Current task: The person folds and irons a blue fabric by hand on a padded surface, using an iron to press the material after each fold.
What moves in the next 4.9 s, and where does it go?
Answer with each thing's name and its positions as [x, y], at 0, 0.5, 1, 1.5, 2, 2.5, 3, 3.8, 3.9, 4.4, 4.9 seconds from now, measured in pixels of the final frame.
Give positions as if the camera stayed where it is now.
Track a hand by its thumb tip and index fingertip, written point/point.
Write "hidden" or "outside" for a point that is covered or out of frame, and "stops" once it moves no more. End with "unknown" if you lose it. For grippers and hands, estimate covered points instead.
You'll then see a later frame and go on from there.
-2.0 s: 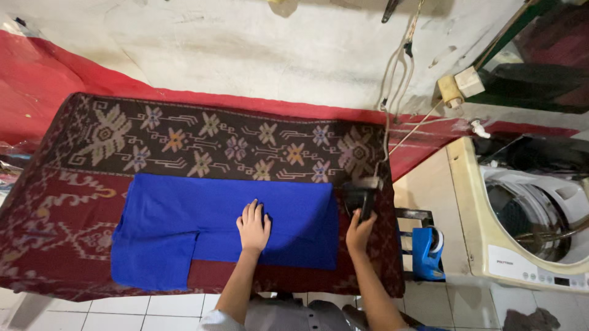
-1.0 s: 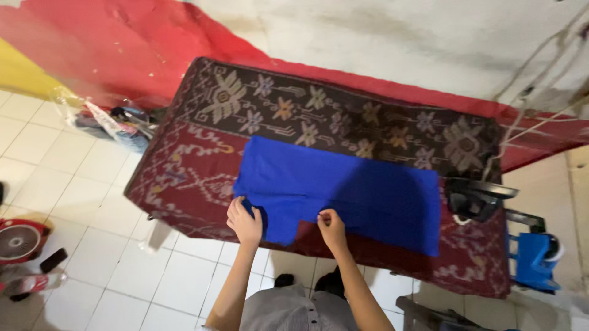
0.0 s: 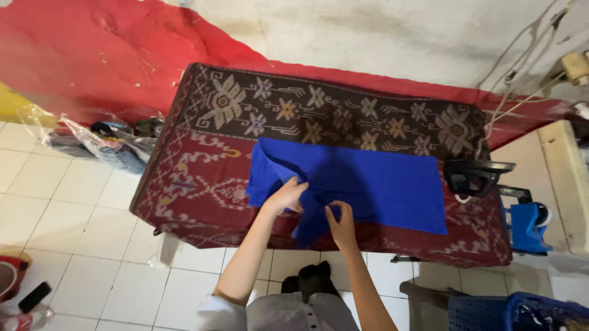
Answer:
left hand: [306, 184]/[297, 178] [329, 177]/[332, 167] [291, 171]/[293, 159] [272, 153]/[266, 141] [267, 143]/[267, 134] [263, 141]/[265, 139] [262, 142]/[264, 138] [262, 141]/[260, 134] [260, 144]/[255, 134] [298, 170]/[285, 153] [321, 174]/[312, 159]
right hand: [328, 209]/[332, 204] [338, 199]/[345, 192] [390, 166]/[393, 164] [376, 180]/[384, 179] [346, 202]/[345, 211] [332, 205]/[331, 206] [328, 203]/[331, 206] [345, 207]/[341, 215] [363, 204]/[359, 212] [379, 179]/[387, 179] [323, 174]/[325, 157]

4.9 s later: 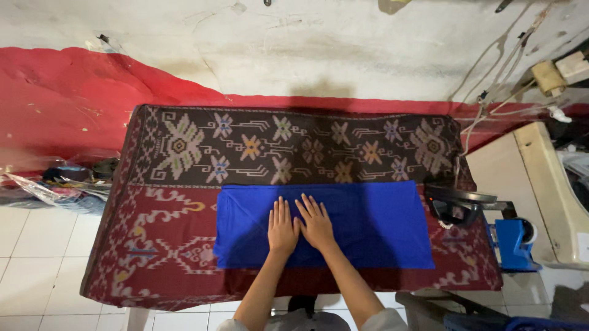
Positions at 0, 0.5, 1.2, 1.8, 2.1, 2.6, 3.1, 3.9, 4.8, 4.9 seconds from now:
black corded clothes iron: [456, 205] [456, 205] [467, 201] [378, 214] [322, 229] [320, 204] [329, 221] [331, 218] [324, 221] [324, 208]
left hand: [296, 217]/[285, 201] [298, 220]/[287, 203] [365, 215]/[356, 196] [303, 210]/[302, 196] [282, 230]/[264, 207] [287, 243]/[261, 206] stops
right hand: [297, 218]/[298, 199] [363, 214]/[366, 205] [469, 208]/[469, 211] [381, 209]/[392, 214] [319, 214]/[331, 216] [320, 188]/[327, 180] [332, 203]/[340, 195] [338, 200]/[346, 198] [325, 205]/[331, 197] [326, 192]/[332, 185]

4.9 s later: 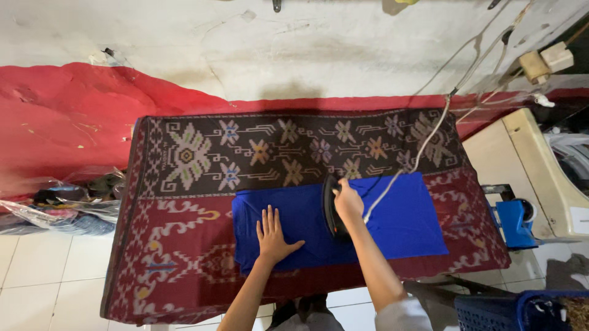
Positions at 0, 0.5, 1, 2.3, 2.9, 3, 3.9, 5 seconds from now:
black corded clothes iron: [335, 206] [338, 214] [317, 220] [314, 220] [300, 216] [286, 213] [331, 226] [301, 238]
left hand: [303, 244]/[273, 209] [303, 245]/[273, 210] [297, 236]/[267, 212] [271, 225]/[261, 210] [244, 218]/[235, 202] [237, 218]/[226, 202] [238, 219]/[231, 212] [240, 225]/[227, 217]
right hand: [335, 190]/[340, 183] [336, 197]/[342, 191] [311, 209]/[312, 199] [307, 210]/[309, 200] [291, 211]/[288, 200] [275, 209]/[272, 198] [324, 216]/[325, 204] [296, 231]/[298, 219]

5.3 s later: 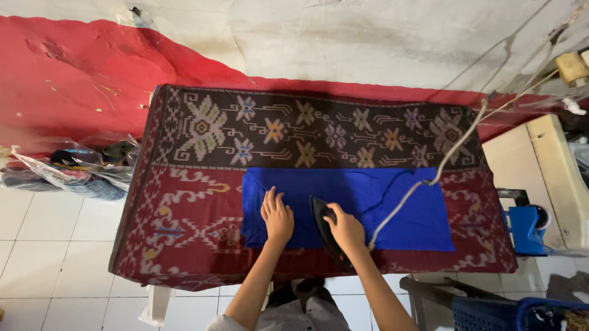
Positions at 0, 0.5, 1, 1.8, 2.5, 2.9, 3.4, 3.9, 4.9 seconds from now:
black corded clothes iron: [330, 228] [303, 196] [348, 215] [351, 211] [357, 207] [365, 191] [405, 207] [459, 195] [477, 176]
left hand: [286, 207]/[280, 194] [271, 200]/[262, 189] [303, 198]/[292, 183] [303, 198]/[290, 183] [303, 198]/[287, 182] [303, 198]/[288, 183] [304, 194]/[294, 182] [393, 206]/[389, 192] [392, 208]/[386, 194]
right hand: [325, 218]/[330, 207] [299, 179]/[301, 171] [348, 198]/[352, 191] [357, 192]/[363, 188] [363, 197]/[370, 192] [368, 175]/[374, 171] [409, 190]/[415, 184] [463, 182]/[477, 184] [478, 186]/[479, 183]

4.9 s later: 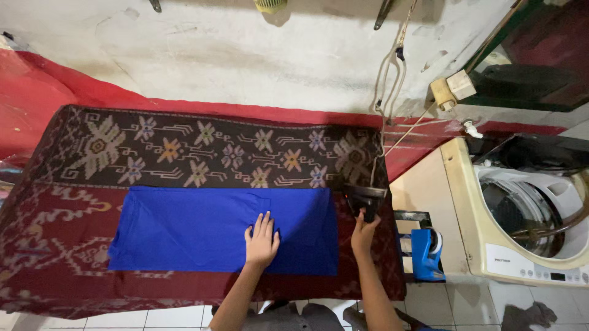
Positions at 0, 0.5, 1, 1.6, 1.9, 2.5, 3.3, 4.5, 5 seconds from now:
blue fabric garment: [225, 230] [225, 230] [227, 230] [225, 227] [204, 229] [194, 229] [189, 230] stops
left hand: [276, 234]/[272, 219] [280, 234]/[271, 214] [278, 233]/[270, 215] [273, 221]/[269, 214] [238, 219]/[249, 215] [197, 228]/[214, 231] [199, 232]/[194, 226] [231, 228]/[228, 208] [230, 214]/[231, 198]
right hand: [362, 210]/[370, 207] [328, 232]/[342, 228] [315, 222]/[324, 222] [311, 216]/[318, 201] [275, 209]/[281, 186] [216, 224]/[230, 209] [236, 231]/[248, 214] stops

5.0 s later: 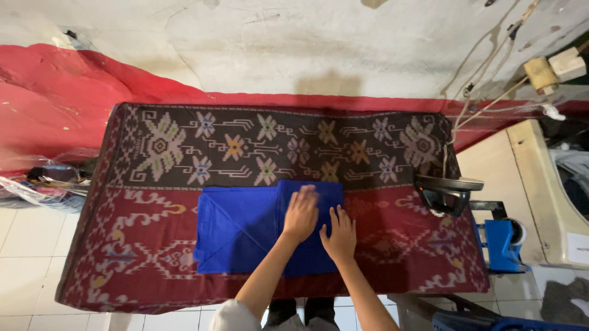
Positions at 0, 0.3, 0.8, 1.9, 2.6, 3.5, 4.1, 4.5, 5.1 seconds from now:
black corded clothes iron: [445, 194] [445, 194] [445, 194] [428, 182] [336, 242] [319, 232] [312, 230] [325, 234] [349, 217]
left hand: [315, 210]/[313, 193] [339, 207]/[341, 193] [358, 212]/[344, 188] [335, 221]/[324, 214] [289, 266]/[281, 266] [283, 271]/[280, 270] [282, 272]/[280, 271] [292, 249]/[282, 235] [295, 247]/[289, 228]
right hand: [323, 226]/[333, 209] [322, 229]/[339, 210] [423, 225]/[426, 224] [437, 193]/[435, 188] [330, 235]/[342, 238] [310, 220]/[325, 223] [303, 218]/[318, 217] [315, 224]/[332, 225] [346, 196]/[362, 203]

